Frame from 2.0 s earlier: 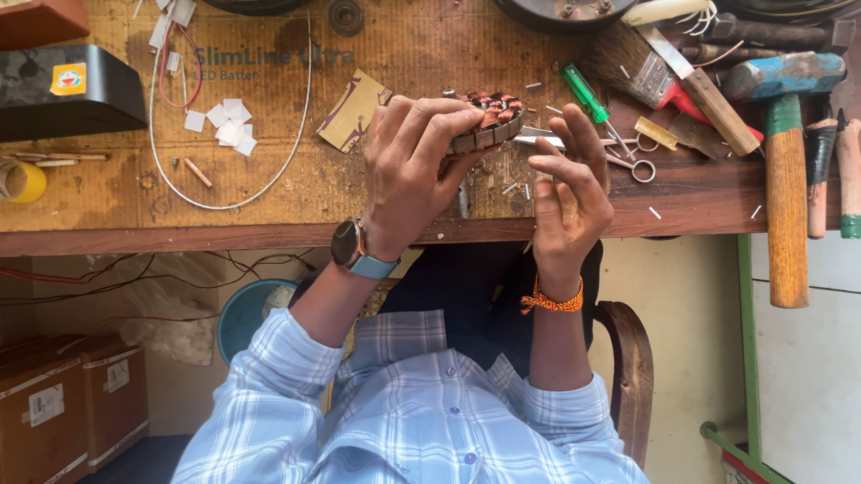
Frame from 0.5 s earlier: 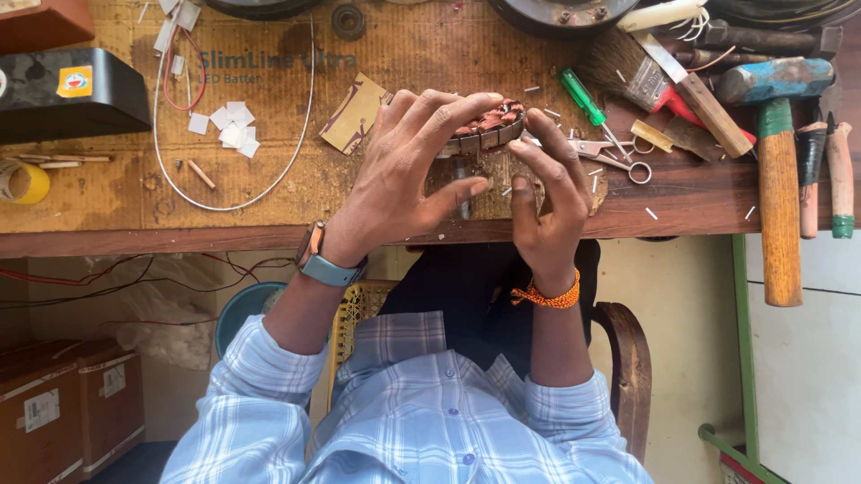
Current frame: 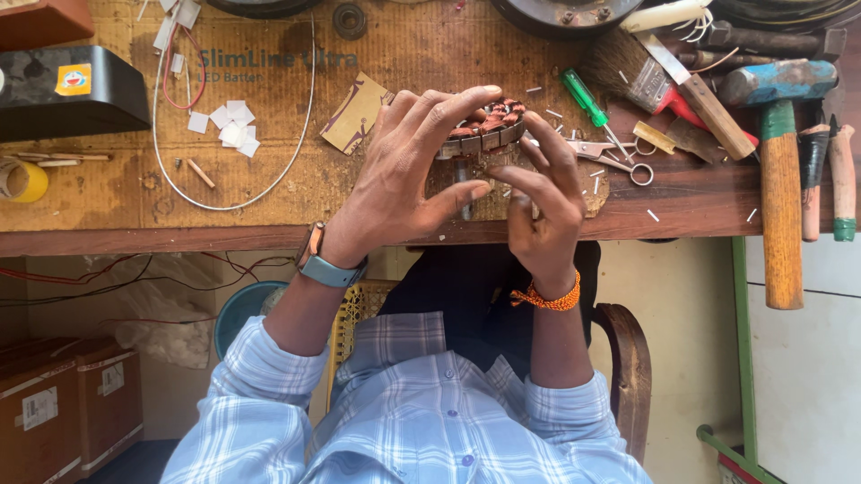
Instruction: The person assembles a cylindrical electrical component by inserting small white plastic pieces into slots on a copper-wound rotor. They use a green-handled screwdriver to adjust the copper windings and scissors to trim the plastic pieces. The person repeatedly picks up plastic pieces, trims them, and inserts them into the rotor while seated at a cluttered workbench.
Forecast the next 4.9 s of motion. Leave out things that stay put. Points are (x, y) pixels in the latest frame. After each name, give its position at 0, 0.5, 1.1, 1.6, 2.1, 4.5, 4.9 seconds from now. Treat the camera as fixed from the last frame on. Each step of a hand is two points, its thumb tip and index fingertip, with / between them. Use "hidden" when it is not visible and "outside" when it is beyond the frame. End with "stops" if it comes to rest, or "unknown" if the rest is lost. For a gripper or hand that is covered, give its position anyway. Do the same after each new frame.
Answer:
copper-wound rotor with metal shaft: (471, 129) (472, 127) (463, 134) (490, 123) stops
metal scissors: (589, 151) (589, 151) (589, 151) (589, 151) (595, 153) hidden (804, 298)
small white plastic piece: hidden hidden hidden hidden hidden (217, 45) (336, 57)
left hand: (490, 195)/(485, 86) (472, 159)/(468, 78) (468, 177)/(475, 107) (462, 175)/(438, 80) (396, 180)/(392, 134) (224, 44)/(208, 5) (328, 59)/(324, 41)
right hand: (519, 185)/(496, 167) (521, 159)/(525, 94) (492, 176)/(485, 104) (513, 165)/(538, 97) (644, 176)/(652, 141) unknown

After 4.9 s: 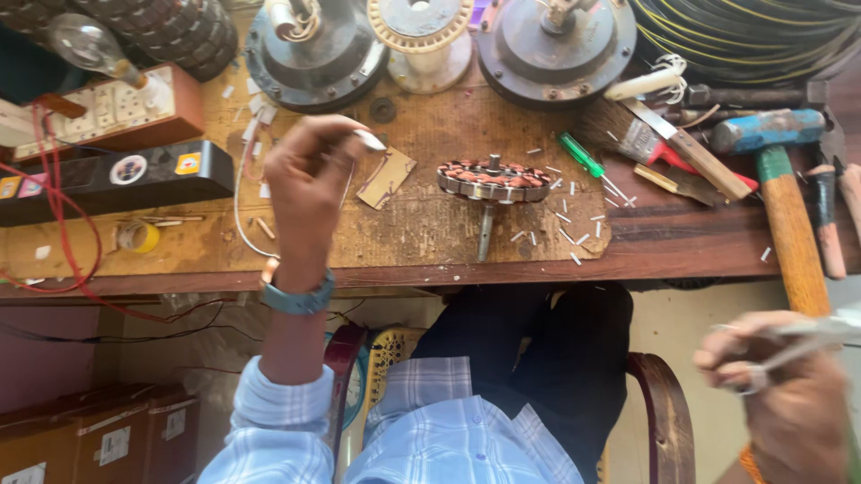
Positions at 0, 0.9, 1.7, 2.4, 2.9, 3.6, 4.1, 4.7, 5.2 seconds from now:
metal scissors: (815, 333) (579, 304) (568, 295) (562, 292) (624, 278) (565, 297) (566, 296) (567, 300) (633, 276)
small white plastic piece: (370, 140) (569, 251) (555, 244) (547, 242) (564, 243) (557, 251) (560, 249) (556, 247) (532, 218)
left hand: (364, 141)/(361, 129) (564, 242)/(563, 234) (551, 234)/(550, 229) (545, 230)/(543, 231) (553, 238)/(552, 232) (551, 247)/(554, 241) (553, 244)/(555, 239) (554, 239)/(557, 234) (531, 215)/(529, 212)
right hand: (738, 361)/(732, 327) (561, 408)/(537, 325) (558, 398)/(535, 337) (556, 381)/(537, 337) (582, 365)/(566, 311) (543, 398)/(529, 328) (546, 395)/(532, 333) (549, 392)/(537, 337) (605, 338)/(601, 298)

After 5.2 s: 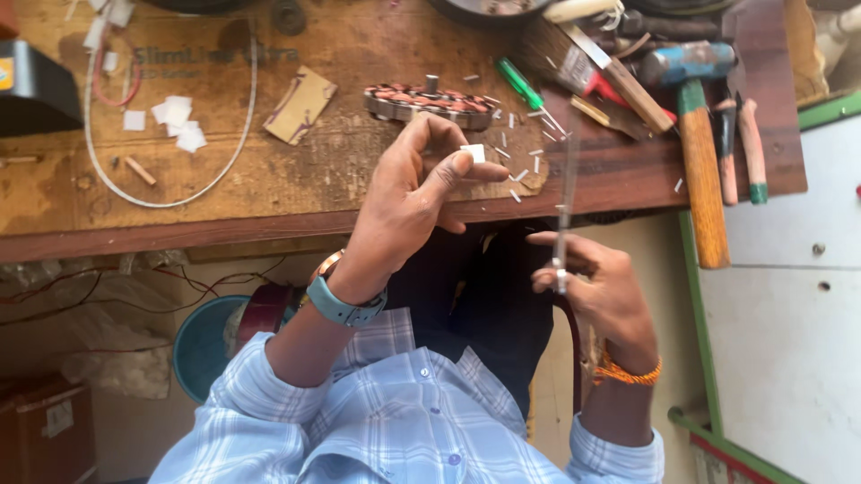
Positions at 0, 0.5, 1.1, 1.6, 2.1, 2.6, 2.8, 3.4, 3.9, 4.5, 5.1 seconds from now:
metal scissors: (565, 215) (560, 141) (541, 135) stops
small white plastic piece: (472, 153) (411, 173) (434, 233) (430, 258) (427, 244) (440, 237) (438, 227) (457, 237) (463, 226) (430, 257) (428, 247)
left hand: (471, 150)/(468, 147) (405, 175)/(401, 169) (423, 237)/(416, 231) (421, 259)/(425, 255) (418, 252)/(416, 250) (427, 240)/(423, 232) (432, 233)/(425, 227) (456, 238)/(454, 225) (451, 226)/(454, 216) (422, 257)/(423, 250) (421, 246)/(407, 247)
right hand: (537, 277)/(533, 239) (573, 199)/(588, 179) (439, 238)/(440, 219) (434, 270)/(441, 256) (434, 255)/(438, 243) (446, 244)/(441, 225) (446, 232)/(441, 217) (469, 244)/(462, 230) (465, 227)/(474, 215) (431, 261)/(436, 252) (431, 247)/(438, 235)

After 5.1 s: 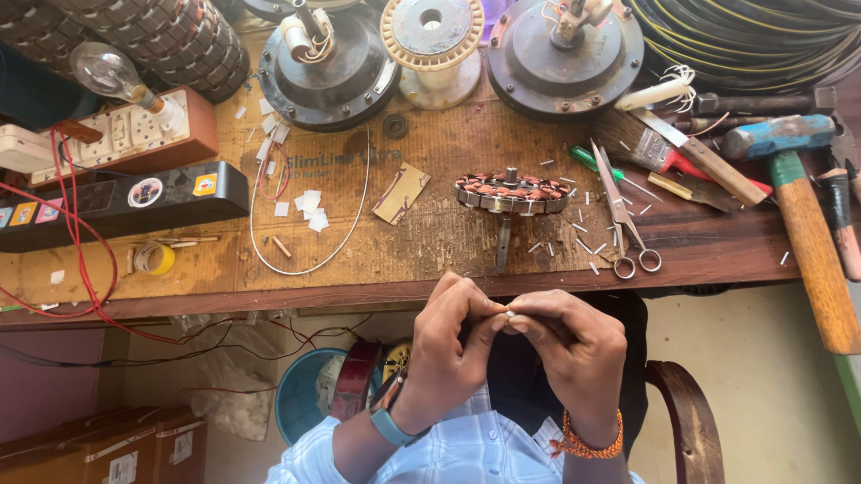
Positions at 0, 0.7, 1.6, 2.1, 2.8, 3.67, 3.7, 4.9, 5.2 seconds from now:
copper-wound rotor with metal shaft: (511, 194) (511, 194) (511, 194) (511, 194) (500, 203) (495, 201) (497, 200) (490, 189) (502, 198)
small white plastic piece: (510, 315) (524, 320) (503, 356) (541, 320) (568, 254) (510, 234) (513, 233) (508, 237) (551, 208)
left hand: (504, 314)/(491, 315) (517, 326)/(505, 315) (499, 371)/(491, 356) (522, 295)/(530, 262) (503, 226)/(494, 145) (508, 222)/(509, 176) (508, 221)/(511, 172) (504, 207)/(514, 171) (516, 217)/(522, 180)
right hand: (513, 315)/(519, 304) (524, 312)/(538, 307) (515, 353)/(509, 352) (559, 318)/(548, 312) (571, 250)/(577, 250) (511, 234)/(522, 233) (513, 233)/(525, 232) (511, 230)/(526, 229) (551, 207)/(565, 206)

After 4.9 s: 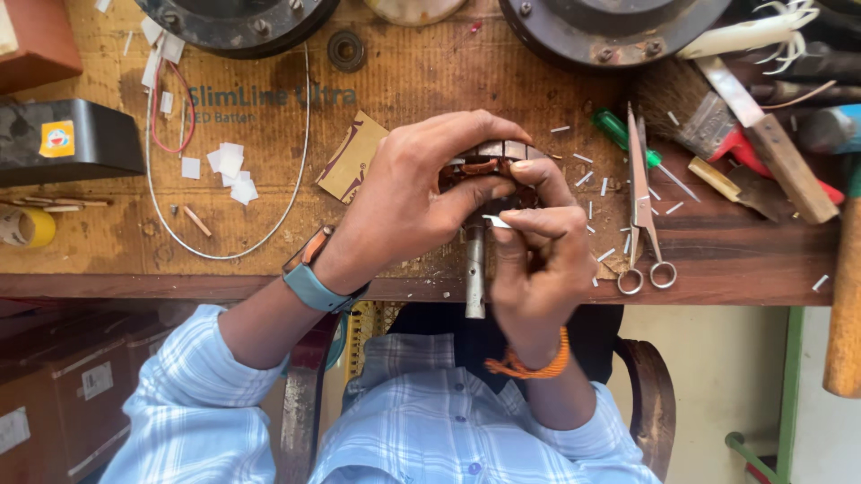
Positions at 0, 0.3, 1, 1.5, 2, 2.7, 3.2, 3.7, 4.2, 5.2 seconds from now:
copper-wound rotor with metal shaft: (482, 164) (496, 182) (497, 190) (497, 189) (489, 193) (488, 212) (493, 212) (505, 203) (524, 205) (516, 201)
small white plastic piece: (498, 222) (561, 192) (546, 194) (541, 191) (525, 192) (522, 224) (532, 222) (549, 218) (576, 215) (533, 252)
left hand: (498, 181)/(518, 135) (512, 197)/(528, 152) (528, 201)/(540, 159) (535, 202)/(537, 160) (522, 205)/(529, 158) (508, 227)/(534, 176) (518, 225)/(541, 176) (538, 215)/(555, 172) (558, 216)/(548, 189) (545, 215)/(538, 183)
right hand: (503, 215)/(523, 211) (562, 192)/(581, 191) (562, 194)/(565, 186) (559, 196)/(562, 195) (545, 198)/(545, 186) (541, 227)/(542, 220) (562, 229)/(552, 224) (574, 219)/(563, 210) (604, 223)/(594, 219) (567, 216)/(579, 207)

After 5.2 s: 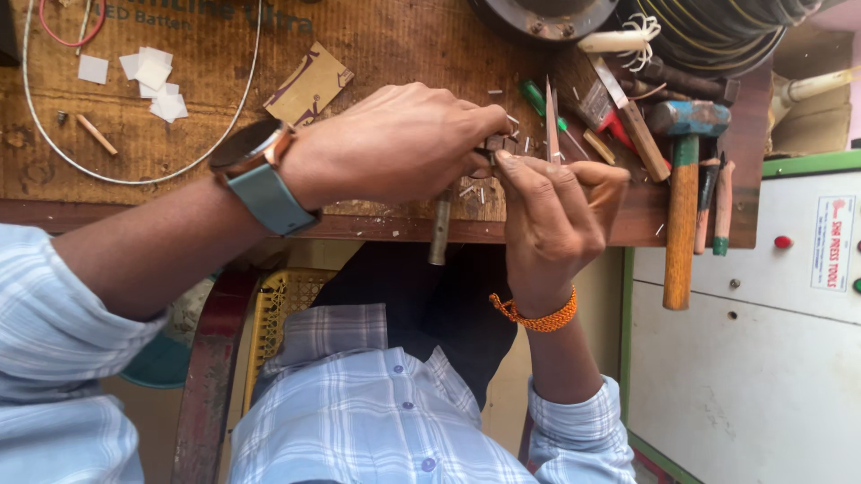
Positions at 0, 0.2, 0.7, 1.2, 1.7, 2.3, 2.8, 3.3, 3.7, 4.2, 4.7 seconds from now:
copper-wound rotor with metal shaft: (457, 151) (445, 184) (430, 192) (431, 186) (432, 183) (430, 202) (431, 195) (441, 145) (442, 157) (438, 156) (445, 149)
small white plastic piece: (473, 194) (466, 201) (447, 213) (444, 207) (447, 202) (451, 249) (455, 229) (469, 158) (466, 191) (467, 192) hidden
left hand: (479, 168)/(472, 142) (448, 210)/(483, 163) (447, 223)/(435, 161) (447, 214)/(426, 161) (453, 209)/(429, 163) (453, 260)/(429, 214) (450, 244)/(435, 194) (464, 171)/(449, 124) (456, 199)/(440, 150) (459, 197)/(439, 157) (442, 205)/(445, 135)
right hand: (497, 169)/(510, 156) (465, 199)/(511, 163) (441, 217)/(468, 168) (440, 209)/(463, 160) (443, 200)/(466, 163) (444, 251)/(460, 215) (450, 239)/(472, 180) (471, 168)/(482, 125) (459, 202)/(475, 157) (470, 188)/(475, 163) (539, 183)/(539, 167)

